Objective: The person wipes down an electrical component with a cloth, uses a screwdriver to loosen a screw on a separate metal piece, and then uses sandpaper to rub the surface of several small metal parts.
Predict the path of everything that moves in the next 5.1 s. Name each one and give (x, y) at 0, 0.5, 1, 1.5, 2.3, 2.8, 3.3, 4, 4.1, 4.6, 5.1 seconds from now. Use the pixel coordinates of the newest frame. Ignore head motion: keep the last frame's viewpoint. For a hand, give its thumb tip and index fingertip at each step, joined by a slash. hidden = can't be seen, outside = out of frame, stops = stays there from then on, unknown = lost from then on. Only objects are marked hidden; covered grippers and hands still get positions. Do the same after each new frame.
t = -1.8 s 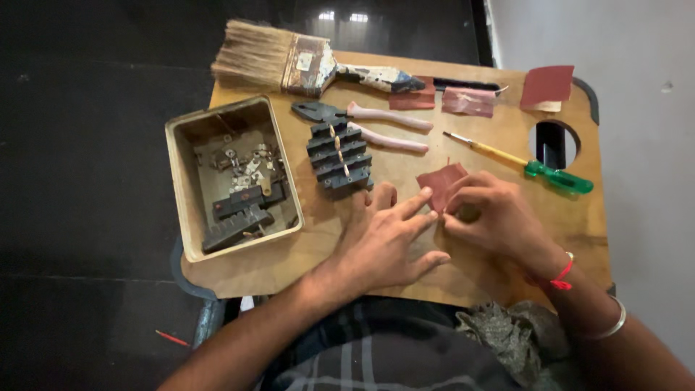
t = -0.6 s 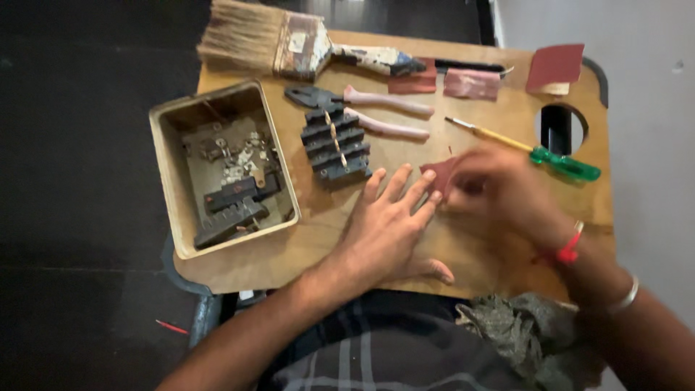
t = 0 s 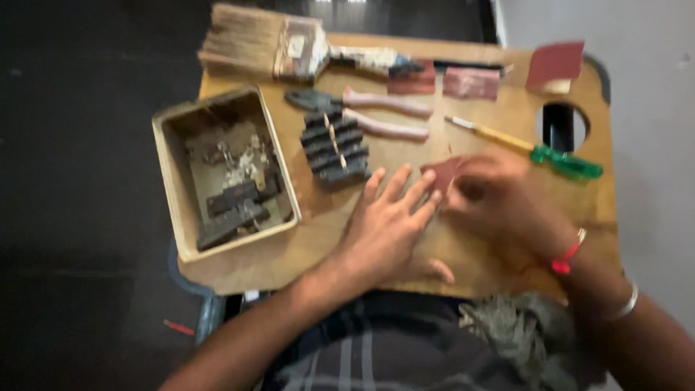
small red sandpaper square: (439, 174) (445, 177) (440, 176) (440, 183) (438, 184) (439, 183) (443, 179) (440, 185) (446, 184) (448, 186) (438, 187)
small metal contact tab with hole: hidden (465, 174) (452, 182) hidden hidden (458, 168) hidden hidden hidden hidden hidden
left hand: (449, 282)/(436, 192) (449, 283)/(433, 193) (451, 284)/(438, 192) (449, 286)/(436, 208) (448, 287)/(433, 207) (447, 285)/(434, 206) (450, 285)/(440, 204) (452, 294)/(441, 209) stops
right hand: (449, 196)/(457, 182) (483, 160)/(492, 153) (467, 189)/(462, 171) (451, 200)/(457, 193) (450, 194)/(458, 190) (453, 200)/(458, 191) (453, 199)/(458, 190) (454, 203)/(456, 193) (460, 194)/(466, 184) (461, 195)/(468, 192) (447, 200)/(450, 192)

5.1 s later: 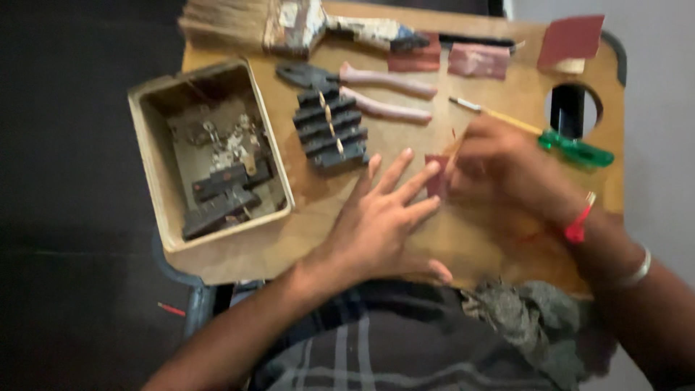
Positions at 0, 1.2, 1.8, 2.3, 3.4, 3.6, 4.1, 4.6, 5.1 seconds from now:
small red sandpaper square: (438, 176) (434, 177) (450, 177) (454, 182) (461, 174) stops
small metal contact tab with hole: hidden hidden hidden hidden (497, 187) (494, 188) (484, 184) (515, 214) hidden
gray patterned cloth: (526, 324) (526, 324) (526, 324) (526, 324) (526, 324) (526, 324) (510, 315) (584, 285) (525, 285)
left hand: (445, 279)/(434, 199) (446, 289)/(435, 205) (450, 286)/(439, 204) (449, 285)/(437, 202) (491, 193)/(486, 180) (483, 194)/(482, 184) (467, 196)/(469, 185) (477, 221)/(497, 216) (522, 268)/(523, 249)
right hand: (446, 190)/(450, 182) (448, 191)/(440, 181) (462, 185)/(447, 173) (478, 177)/(485, 172) (519, 184)/(513, 177) (520, 192)/(507, 181) (502, 294)/(494, 264) (605, 284)/(617, 251) (536, 252)/(543, 243)

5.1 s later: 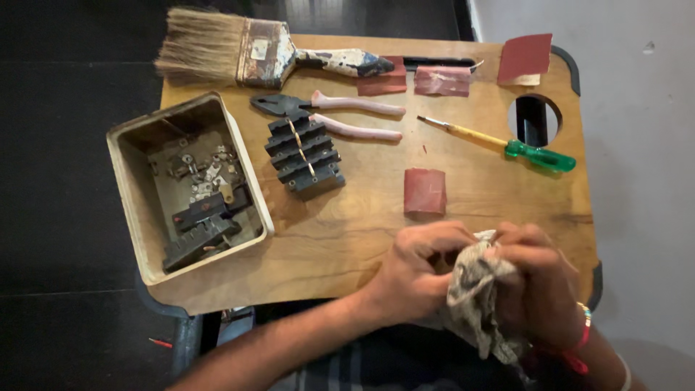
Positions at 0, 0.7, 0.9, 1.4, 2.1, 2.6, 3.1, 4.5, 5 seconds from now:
small red sandpaper square: (425, 192) (425, 192) (425, 192) (425, 192) (425, 192) (425, 192) (425, 192) (437, 209) (411, 180)
small metal contact tab with hole: hidden hidden hidden hidden hidden (482, 272) (459, 244) hidden hidden
gray patterned cloth: (481, 293) (482, 286) (480, 292) (475, 292) (477, 286) (484, 285) (479, 294) (506, 337) (506, 337)
left hand: (483, 275)/(485, 257) (468, 260)/(473, 254) (467, 258)/(468, 246) (465, 256)/(471, 251) (472, 279)/(471, 247) (478, 293)/(464, 275) (444, 249)/(446, 248) (417, 204)/(418, 211) (419, 203)/(423, 192)
right hand: (497, 259)/(502, 250) (497, 248)/(507, 240) (493, 258)/(494, 244) (491, 251)/(493, 241) (475, 262)/(514, 245) (484, 281)/(497, 277) (515, 298)/(524, 280) (459, 238)/(460, 161) (488, 222)/(514, 112)

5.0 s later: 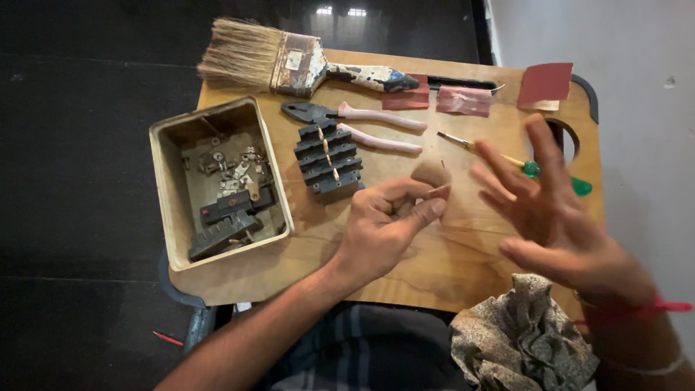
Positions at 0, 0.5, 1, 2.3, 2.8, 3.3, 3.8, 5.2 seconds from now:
small red sandpaper square: (433, 185) (461, 227) (449, 236) hidden hidden (468, 199) hidden hidden
small metal contact tab with hole: hidden hidden hidden (409, 251) (416, 222) (415, 228) (417, 231) (408, 231)
left hand: (439, 207)/(443, 196) (442, 235)/(445, 223) (437, 242)/(445, 231) (357, 166)/(418, 129) (346, 161)/(416, 126) (347, 157)/(419, 117) (339, 156)/(418, 108) (344, 145)/(421, 107)
right hand: (506, 228)/(535, 125) (501, 222)/(530, 135) (495, 230)/(525, 133) (444, 247)/(421, 240) (455, 248)/(428, 237) (449, 236)/(429, 231) (452, 237)/(441, 232) (428, 254)/(409, 245)

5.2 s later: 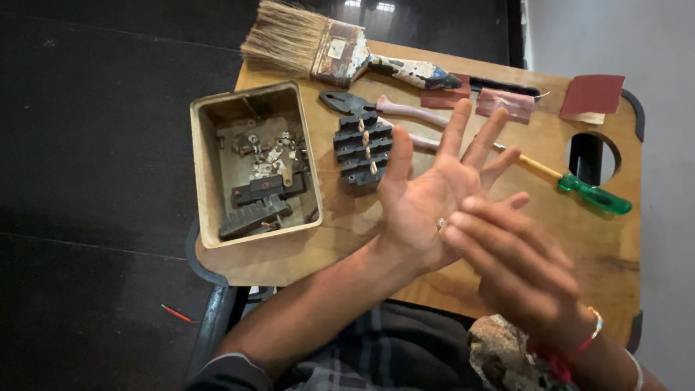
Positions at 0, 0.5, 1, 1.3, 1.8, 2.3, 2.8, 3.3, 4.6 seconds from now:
small red sandpaper square: hidden hidden (478, 198) (486, 197) (489, 202) (493, 198) (488, 197) (527, 203) (475, 196)
small metal contact tab with hole: (442, 225) (446, 220) (450, 214) (460, 205) (454, 216) (461, 213) (452, 216) (443, 216) (495, 187)
left hand: (390, 133)/(463, 102) (384, 135)/(460, 98) (386, 129)/(465, 92) (397, 127)/(473, 86) (418, 126)/(481, 93) (416, 127)/(496, 81) (400, 131)/(483, 87) (387, 136)/(457, 94) (467, 198)/(467, 186)
right hand: (464, 247)/(447, 237) (468, 229)/(452, 226) (472, 230)/(453, 221) (486, 214)/(468, 210) (488, 235)/(466, 219) (486, 208)/(473, 207) (479, 219)/(464, 214) (535, 207)/(532, 210) (511, 192)/(505, 185)

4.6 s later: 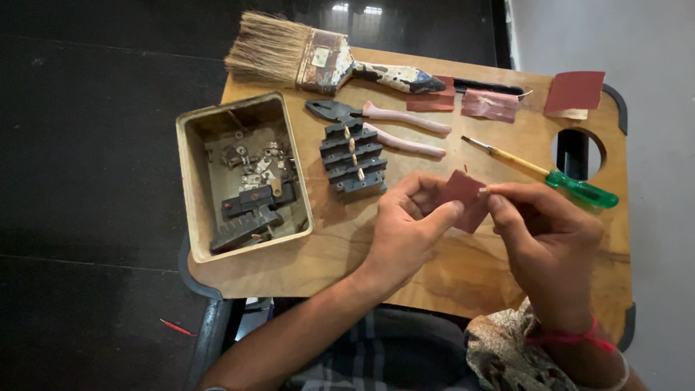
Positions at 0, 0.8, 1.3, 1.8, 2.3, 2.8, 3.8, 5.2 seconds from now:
small red sandpaper square: (464, 201) (468, 204) (459, 208) (456, 218) (461, 224) (453, 227) hidden (476, 203)
small metal contact tab with hole: (483, 191) (484, 197) (475, 203) (471, 214) (477, 215) (462, 225) (467, 205) hidden
left hand: (456, 203)/(456, 191) (471, 223)/(485, 211) (460, 215)/(475, 218) (454, 232)/(474, 215) (450, 231)/(476, 229) (450, 242)/(473, 236) (467, 215)/(464, 206) (448, 206)/(459, 205)
right hand: (499, 196)/(493, 189) (491, 197)/(497, 188) (488, 212)/(482, 188) (467, 225)/(481, 196) (472, 224)/(481, 199) (467, 237)/(473, 212) (467, 230)/(478, 216) (478, 226)/(462, 214)

